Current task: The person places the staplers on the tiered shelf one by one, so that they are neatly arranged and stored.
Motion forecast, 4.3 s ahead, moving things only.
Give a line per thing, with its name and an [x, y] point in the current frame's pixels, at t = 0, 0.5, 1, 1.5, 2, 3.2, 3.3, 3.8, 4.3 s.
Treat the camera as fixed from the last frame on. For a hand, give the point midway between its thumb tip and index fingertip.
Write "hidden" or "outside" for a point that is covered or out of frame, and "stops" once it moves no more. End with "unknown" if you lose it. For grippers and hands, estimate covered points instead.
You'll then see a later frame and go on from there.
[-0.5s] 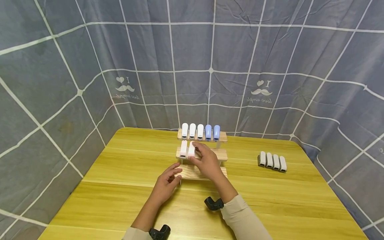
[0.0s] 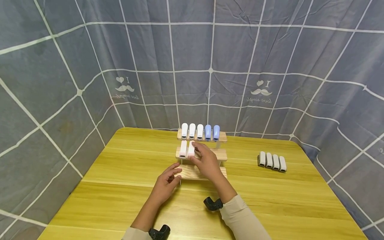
right hand: [188, 150] [188, 150] [192, 153] [214, 156] [242, 161] [280, 166] stops

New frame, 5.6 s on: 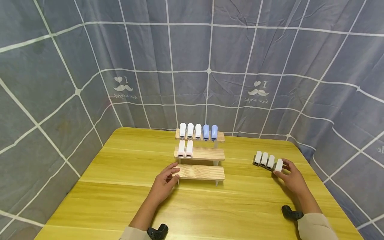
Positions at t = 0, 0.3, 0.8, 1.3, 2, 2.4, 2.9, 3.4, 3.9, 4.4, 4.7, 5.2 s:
white and green stapler: [278, 166] [277, 163] [263, 155] [246, 152] [224, 151] [211, 152] [200, 153] [198, 152] stops
right hand: [277, 166] [275, 163] [262, 154] [245, 152] [222, 150] [207, 151] [197, 152] stops

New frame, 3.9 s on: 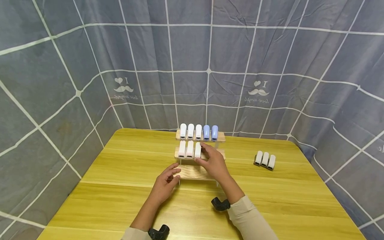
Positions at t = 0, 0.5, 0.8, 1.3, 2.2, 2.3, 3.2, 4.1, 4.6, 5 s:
right hand: [195, 151] [196, 151] [195, 151] [196, 151] [196, 152] [197, 152] [252, 157] [268, 161] stops

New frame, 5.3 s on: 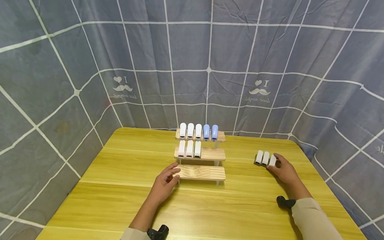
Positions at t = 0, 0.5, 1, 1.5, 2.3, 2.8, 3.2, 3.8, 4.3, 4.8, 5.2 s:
white and green stapler: [272, 161] [273, 159] [270, 157] [261, 155] [241, 153] [224, 153] [209, 152] [206, 151] stops
right hand: [270, 160] [271, 159] [269, 156] [260, 155] [239, 152] [221, 152] [207, 152] [203, 151] stops

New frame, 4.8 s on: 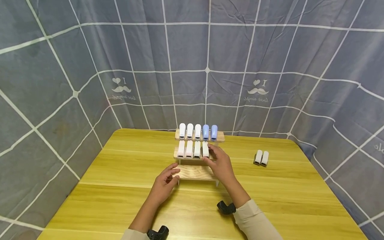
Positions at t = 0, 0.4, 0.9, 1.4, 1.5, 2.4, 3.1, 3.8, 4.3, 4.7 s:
right hand: [203, 152] [202, 153] [200, 153] [200, 153] [200, 153] [214, 156] [252, 156] [263, 156] stops

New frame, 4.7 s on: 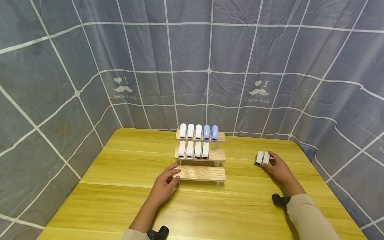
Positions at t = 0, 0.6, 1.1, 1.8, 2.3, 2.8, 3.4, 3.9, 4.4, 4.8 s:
white and green stapler: [266, 158] [266, 158] [267, 158] [261, 156] [246, 153] [233, 151] [221, 152] [217, 152] [215, 152] [214, 151]
right hand: [264, 158] [265, 157] [266, 157] [259, 155] [245, 152] [232, 151] [219, 152] [214, 152] stops

